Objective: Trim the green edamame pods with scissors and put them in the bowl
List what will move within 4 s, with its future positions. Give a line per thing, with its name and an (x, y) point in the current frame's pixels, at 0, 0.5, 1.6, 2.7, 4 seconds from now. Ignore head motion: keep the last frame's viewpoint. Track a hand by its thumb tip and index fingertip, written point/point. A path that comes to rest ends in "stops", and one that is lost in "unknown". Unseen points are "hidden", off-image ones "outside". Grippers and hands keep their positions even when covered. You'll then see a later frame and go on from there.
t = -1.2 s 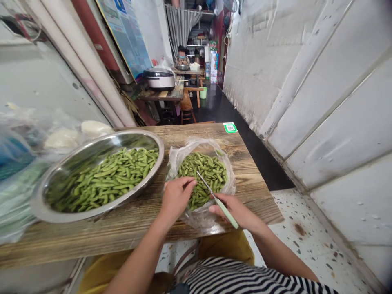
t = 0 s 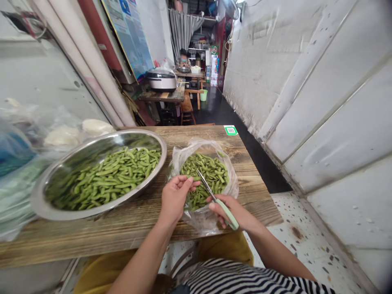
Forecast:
scissors with pale green handles: (216, 200) (222, 194) (215, 205) stops
left hand: (196, 177)/(191, 179) (163, 170)/(157, 159) (199, 189)/(197, 189) (195, 182)/(190, 186) (196, 183)/(191, 188)
right hand: (209, 205)/(207, 206) (215, 198)/(213, 195) (206, 213)/(213, 213) (205, 212)/(204, 210) (204, 214)/(206, 213)

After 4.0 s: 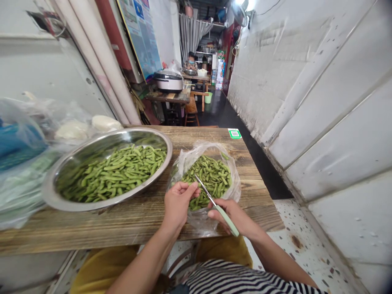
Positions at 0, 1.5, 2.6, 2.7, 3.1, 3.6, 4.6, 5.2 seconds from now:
scissors with pale green handles: (216, 206) (217, 207) (216, 207) (217, 206) (228, 195) (227, 197) (236, 195) (238, 199)
left hand: (200, 183)/(194, 188) (199, 189)/(199, 187) (199, 184)/(195, 185) (201, 185)/(197, 186) (156, 166)/(155, 156) (165, 193)/(171, 186) (203, 173)/(207, 175) (212, 172)/(213, 176)
right hand: (206, 215)/(208, 214) (209, 218)/(208, 209) (210, 213)/(206, 211) (209, 212)/(207, 212) (221, 198)/(218, 196) (221, 202)/(217, 199) (230, 198)/(225, 194) (230, 202)/(226, 196)

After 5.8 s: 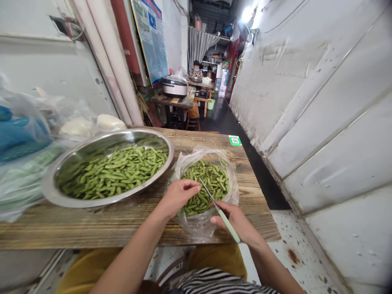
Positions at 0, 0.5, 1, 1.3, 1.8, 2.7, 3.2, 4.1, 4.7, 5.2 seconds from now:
scissors with pale green handles: (218, 209) (220, 209) (219, 211) (220, 207) (219, 209) (225, 204) (225, 205) (227, 205) (220, 208) (218, 210)
left hand: (202, 188)/(202, 187) (203, 186)/(200, 186) (205, 187)/(201, 187) (200, 184)/(198, 185) (203, 188)/(201, 191) (160, 166)/(150, 150) (195, 185)/(198, 182) (200, 179)/(196, 180) (204, 186)/(204, 193) (204, 188)/(203, 194)
right hand: (209, 220)/(209, 211) (214, 220)/(211, 211) (211, 217)/(210, 218) (212, 213)/(211, 209) (212, 220)/(210, 211) (218, 208)/(216, 206) (219, 208)/(214, 206) (221, 210)/(217, 208) (213, 217)/(211, 212) (209, 219)/(211, 217)

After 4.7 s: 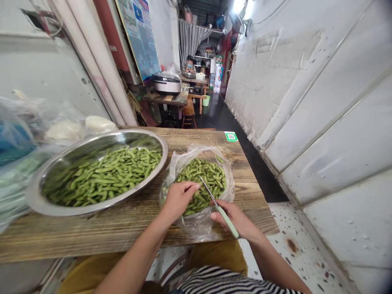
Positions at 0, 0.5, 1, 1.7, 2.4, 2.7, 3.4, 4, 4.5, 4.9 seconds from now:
green edamame pod: hidden hidden hidden hidden (188, 177) (193, 183) (188, 180) (193, 189) hidden hidden
left hand: (200, 185)/(201, 191) (200, 187)/(200, 193) (200, 186)/(195, 185) (167, 168)/(174, 160) (191, 175)/(189, 174) (196, 181)/(194, 181) (193, 181)/(190, 178) (198, 190)/(198, 193) (167, 173)/(161, 159) (193, 189)/(194, 189)
right hand: (210, 215)/(209, 210) (206, 218)/(209, 215) (211, 213)/(207, 210) (210, 207)/(210, 203) (209, 211)/(206, 207) (207, 211)/(203, 207) (207, 211)/(204, 205) (203, 218)/(207, 217) (211, 206)/(212, 202) (211, 209)/(209, 203)

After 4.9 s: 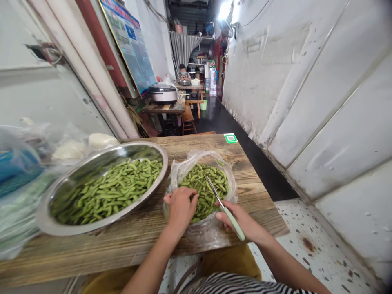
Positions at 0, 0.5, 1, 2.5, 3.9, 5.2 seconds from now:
left hand: (196, 195)/(198, 195) (198, 194)/(199, 192) (197, 192)/(195, 189) (188, 190)/(190, 191) (199, 191)/(194, 190) (193, 189)/(186, 194)
right hand: (215, 214)/(214, 208) (210, 223)/(211, 218) (210, 216)/(212, 212) (214, 213)/(216, 208) (211, 221)/(210, 213) (210, 222)/(207, 215)

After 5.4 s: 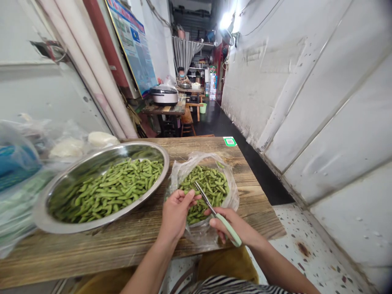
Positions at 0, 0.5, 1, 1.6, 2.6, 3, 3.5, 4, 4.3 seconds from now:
scissors with pale green handles: (216, 214) (220, 207) (215, 208) (214, 210) (217, 210) (215, 211) (217, 202) (227, 202) (219, 204)
green edamame pod: hidden hidden (188, 183) (187, 185) (191, 182) (194, 190) (170, 178) hidden hidden
left hand: (198, 191)/(190, 197) (155, 176)/(154, 166) (192, 184)/(191, 182) (193, 186)/(190, 183) (194, 189)/(194, 181) (197, 192)/(198, 186) (170, 184)/(169, 177) (202, 185)/(207, 187) (199, 183)/(200, 183)
right hand: (209, 220)/(206, 219) (213, 213)/(212, 211) (207, 215)/(207, 213) (205, 215)/(204, 214) (208, 219)/(207, 213) (206, 224)/(209, 219) (208, 211)/(211, 208) (219, 209)/(217, 203) (212, 215)/(211, 206)

